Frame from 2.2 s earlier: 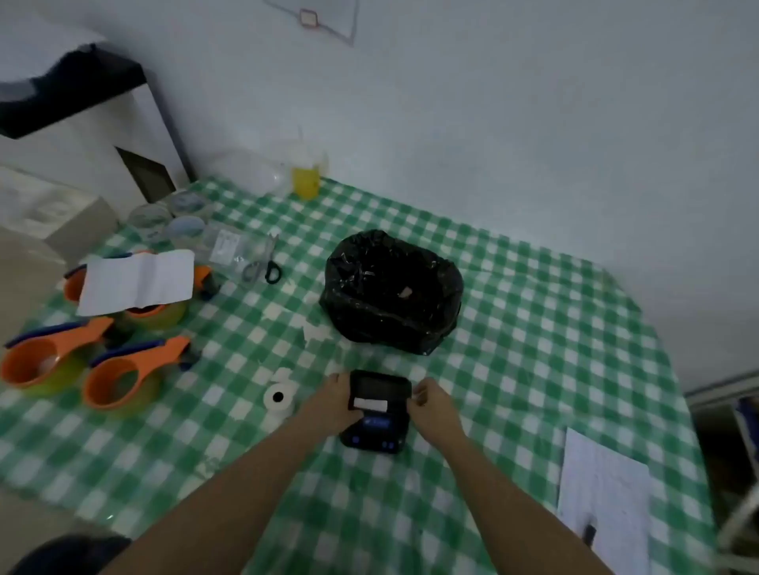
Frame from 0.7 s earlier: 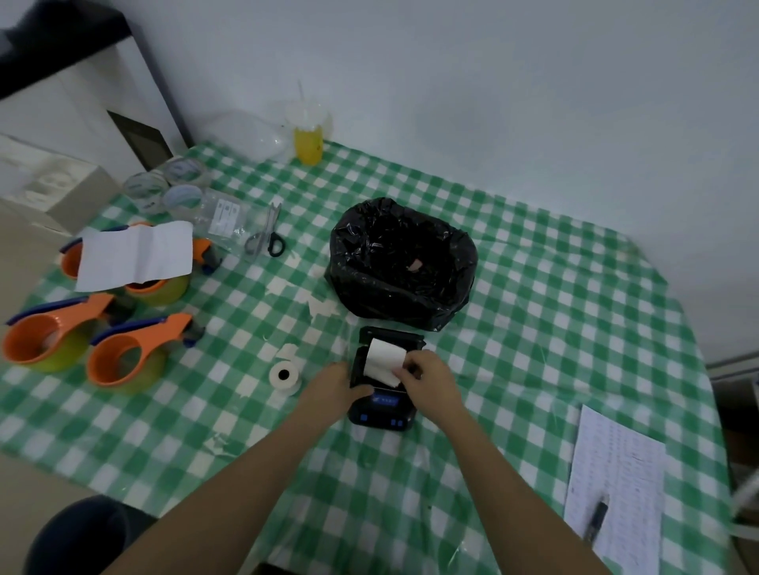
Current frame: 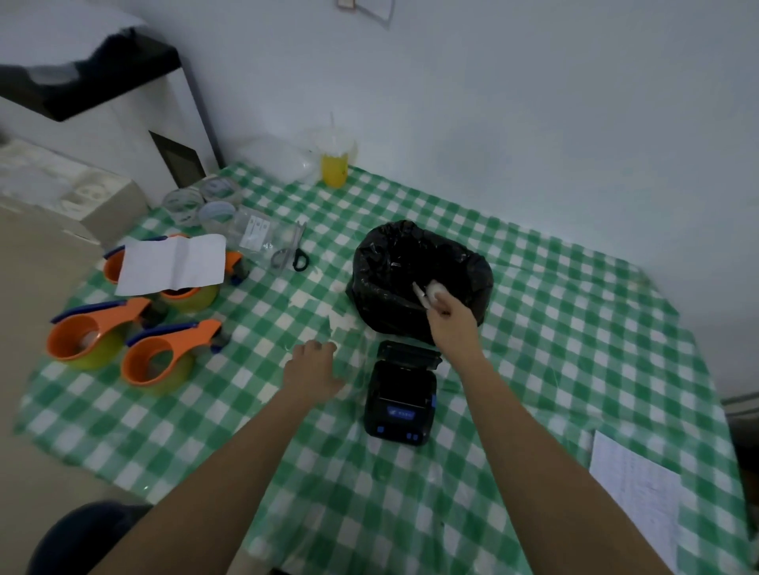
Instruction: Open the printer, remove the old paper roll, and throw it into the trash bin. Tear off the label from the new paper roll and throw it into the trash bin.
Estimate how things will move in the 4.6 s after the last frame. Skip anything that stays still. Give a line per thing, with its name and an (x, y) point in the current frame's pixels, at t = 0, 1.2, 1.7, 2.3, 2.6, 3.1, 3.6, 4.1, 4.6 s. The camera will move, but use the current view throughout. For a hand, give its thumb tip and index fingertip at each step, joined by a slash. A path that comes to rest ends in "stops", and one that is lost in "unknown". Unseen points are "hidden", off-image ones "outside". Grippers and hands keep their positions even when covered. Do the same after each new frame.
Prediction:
full white paper roll: hidden (406, 353) (417, 341) (416, 352) (414, 361) (414, 366) (418, 368) (420, 358) (420, 358)
red-bordered sticker label: hidden hidden (420, 326) (419, 342) (418, 353) (419, 360) (422, 358) (424, 348) (426, 349)
left hand: (344, 379)/(331, 348) (385, 329)/(398, 338) (400, 320)/(414, 323) (413, 318)/(414, 332) (420, 332)/(412, 340) (423, 338)/(416, 346) (425, 334)/(421, 351) (424, 323)/(419, 340) (424, 321)/(419, 339)
right hand: (431, 308)/(437, 292) (409, 361)/(414, 338) (429, 346)/(432, 323) (434, 335)/(423, 333) (431, 341)/(421, 340) (432, 345)/(424, 347) (436, 341)/(429, 349) (441, 334)/(435, 340) (445, 333)/(439, 339)

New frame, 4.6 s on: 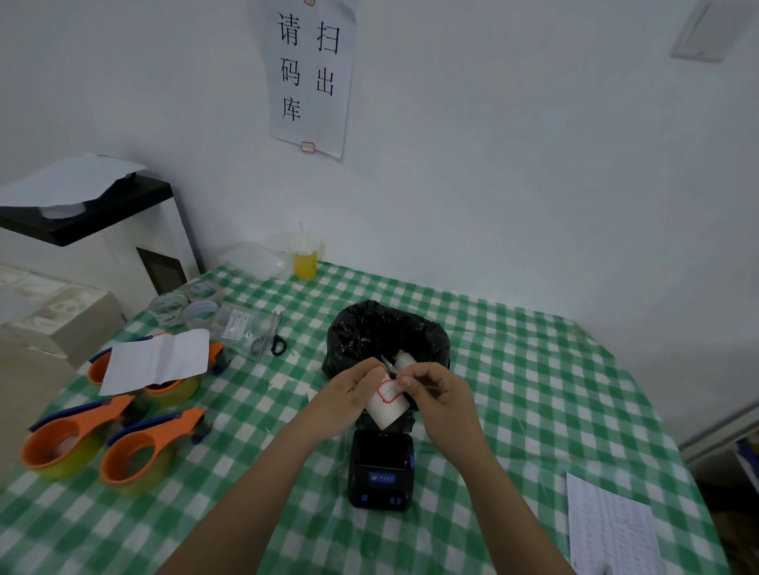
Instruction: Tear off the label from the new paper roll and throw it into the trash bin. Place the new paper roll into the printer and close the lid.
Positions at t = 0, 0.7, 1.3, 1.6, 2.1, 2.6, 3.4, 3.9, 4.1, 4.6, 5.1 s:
full white paper roll: (385, 402) (386, 403) (383, 396) (376, 393) (367, 381) (371, 373) (384, 382) (384, 391) (387, 403) (392, 440) (385, 448)
red-bordered sticker label: (388, 391) (390, 391) (418, 369) (422, 336) hidden hidden hidden hidden hidden hidden hidden
left hand: (385, 370)/(384, 390) (387, 369)/(385, 390) (378, 367)/(382, 392) (369, 367)/(375, 388) (360, 359)/(362, 376) (365, 353)/(367, 369) (376, 360)/(373, 369) (387, 376)/(391, 377) (395, 387)/(397, 393) (356, 398)/(360, 400) (364, 412)/(370, 404)
right hand: (401, 377)/(396, 380) (401, 379)/(398, 381) (429, 361)/(425, 362) (436, 336)/(426, 332) (408, 344)/(409, 350) (416, 338)/(410, 348) (388, 382)/(385, 375) (404, 408)/(397, 357) (399, 412)/(388, 375) (395, 453)/(401, 426) (392, 454)/(391, 434)

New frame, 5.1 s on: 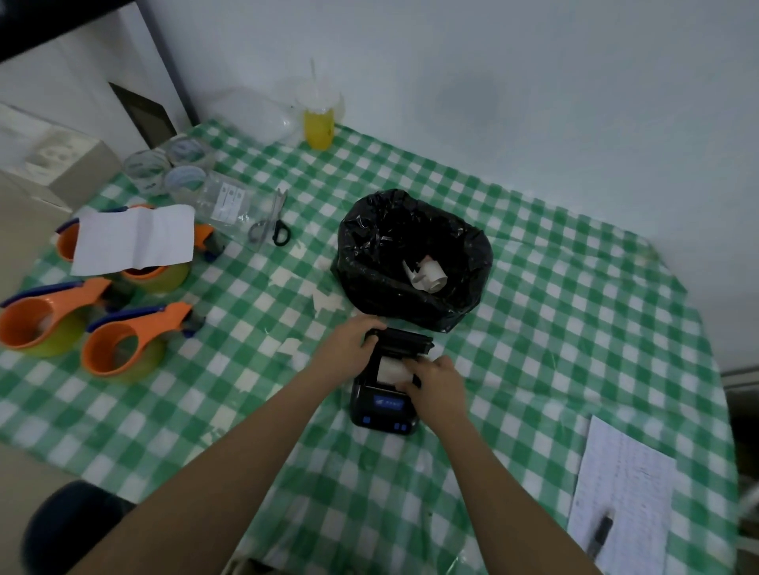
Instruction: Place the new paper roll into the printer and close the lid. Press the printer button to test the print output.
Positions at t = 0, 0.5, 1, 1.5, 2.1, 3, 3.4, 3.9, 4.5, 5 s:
left hand: (375, 334)/(383, 324) (375, 339)/(384, 322) (370, 348)/(383, 333) (357, 378)/(378, 359) (356, 389)/(373, 364) (364, 409)/(369, 357) (364, 418)/(361, 364) stops
right hand: (402, 379)/(404, 356) (406, 398)/(408, 381) (403, 395)/(406, 396) (402, 402)/(405, 398) (409, 394)/(409, 373) (422, 399)/(423, 368) (414, 419)/(428, 382) stops

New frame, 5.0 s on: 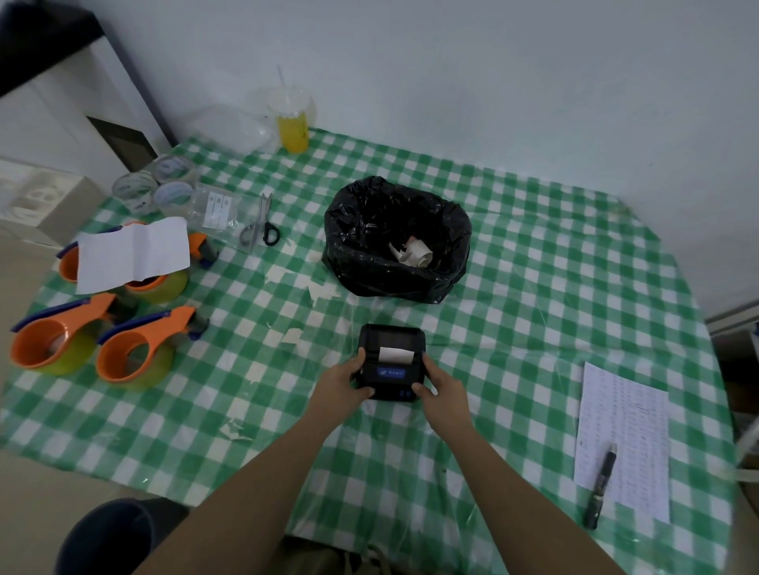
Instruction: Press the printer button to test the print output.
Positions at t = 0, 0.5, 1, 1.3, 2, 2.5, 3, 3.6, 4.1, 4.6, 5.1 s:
right hand: (418, 384)/(427, 353) (418, 385)/(427, 352) (418, 385)/(426, 353) (418, 385)/(427, 352) (417, 384)/(427, 350) (418, 383)/(426, 351) (409, 394)/(425, 352) stops

